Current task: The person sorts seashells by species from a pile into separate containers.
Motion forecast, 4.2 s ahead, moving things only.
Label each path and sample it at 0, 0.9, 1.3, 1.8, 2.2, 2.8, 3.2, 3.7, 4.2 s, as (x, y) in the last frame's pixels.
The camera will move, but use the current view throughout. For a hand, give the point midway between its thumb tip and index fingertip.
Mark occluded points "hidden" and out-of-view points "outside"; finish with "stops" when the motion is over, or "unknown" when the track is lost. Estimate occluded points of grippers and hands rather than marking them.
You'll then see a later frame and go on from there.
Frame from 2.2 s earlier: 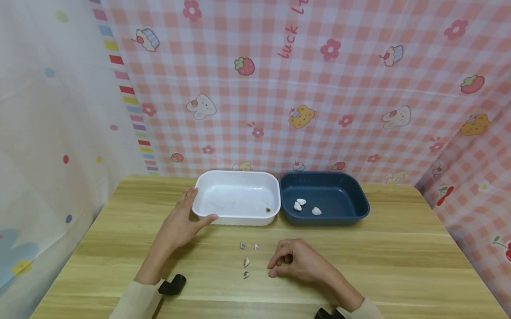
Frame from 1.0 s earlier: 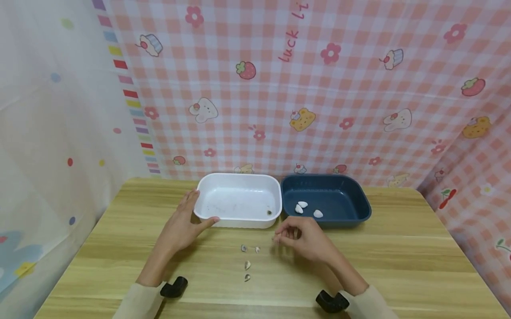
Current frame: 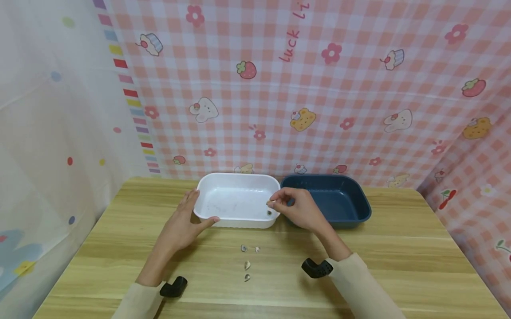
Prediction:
right hand: (268, 202) (262, 194) (264, 193) (264, 204) (261, 215) (258, 235) (256, 244) stops

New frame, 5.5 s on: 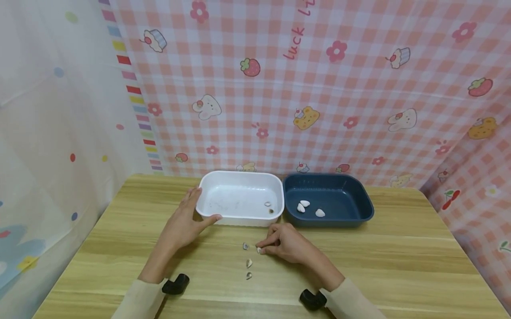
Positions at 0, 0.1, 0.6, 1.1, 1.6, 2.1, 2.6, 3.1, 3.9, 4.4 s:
small white cowrie shell: (259, 250) (260, 250) (260, 247) (262, 229) (264, 215) (264, 204) (260, 209) stops
right hand: (257, 244) (257, 244) (258, 243) (260, 226) (261, 213) (261, 202) (260, 198) (259, 200) (250, 223) (245, 236)

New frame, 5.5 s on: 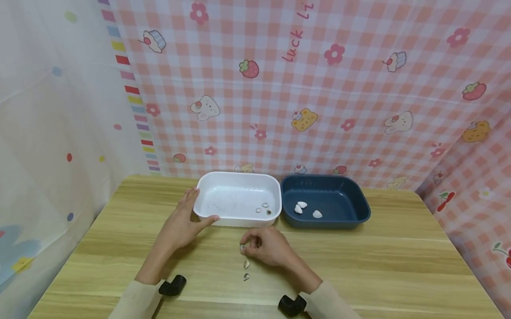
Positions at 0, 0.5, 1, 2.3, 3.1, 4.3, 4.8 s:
small gray cowrie shell: (242, 247) (243, 246) (241, 235) (248, 205) (243, 216) hidden hidden
right hand: (241, 244) (241, 242) (241, 234) (246, 205) (248, 196) (246, 223) (246, 238)

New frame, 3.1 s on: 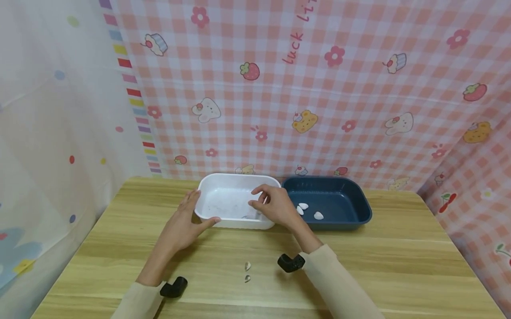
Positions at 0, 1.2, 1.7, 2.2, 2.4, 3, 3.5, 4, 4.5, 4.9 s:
small tan cowrie shell: (248, 266) (248, 266) (248, 266) (248, 266) (248, 266) (249, 267) (245, 261) (246, 245) (247, 229) (251, 215)
right hand: (249, 197) (247, 225) (247, 239) (247, 258) (247, 260) (247, 262) (244, 257) (246, 242) (248, 226) (250, 213)

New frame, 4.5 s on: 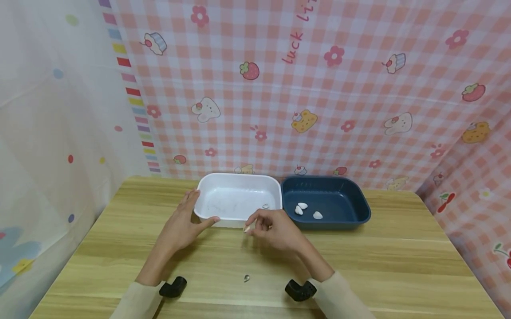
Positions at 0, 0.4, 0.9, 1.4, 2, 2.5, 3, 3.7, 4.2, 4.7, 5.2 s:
small tan cowrie shell: (247, 229) (250, 214) (253, 203) (252, 197) (249, 212) stops
right hand: (248, 226) (249, 213) (252, 201) (251, 196) (253, 193) (254, 201) (253, 216) (249, 241) (247, 265) (246, 273) (246, 274)

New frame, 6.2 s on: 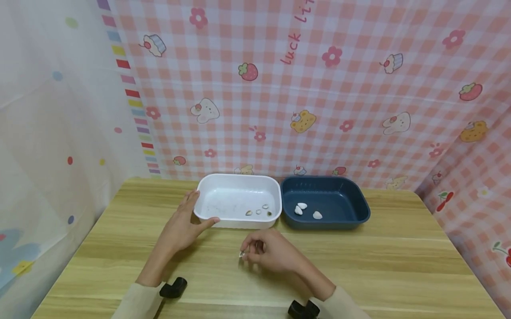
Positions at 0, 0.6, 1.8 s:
small brown and white cowrie shell: (242, 254) (246, 224) (256, 194)
right hand: (243, 250) (246, 223) (254, 194)

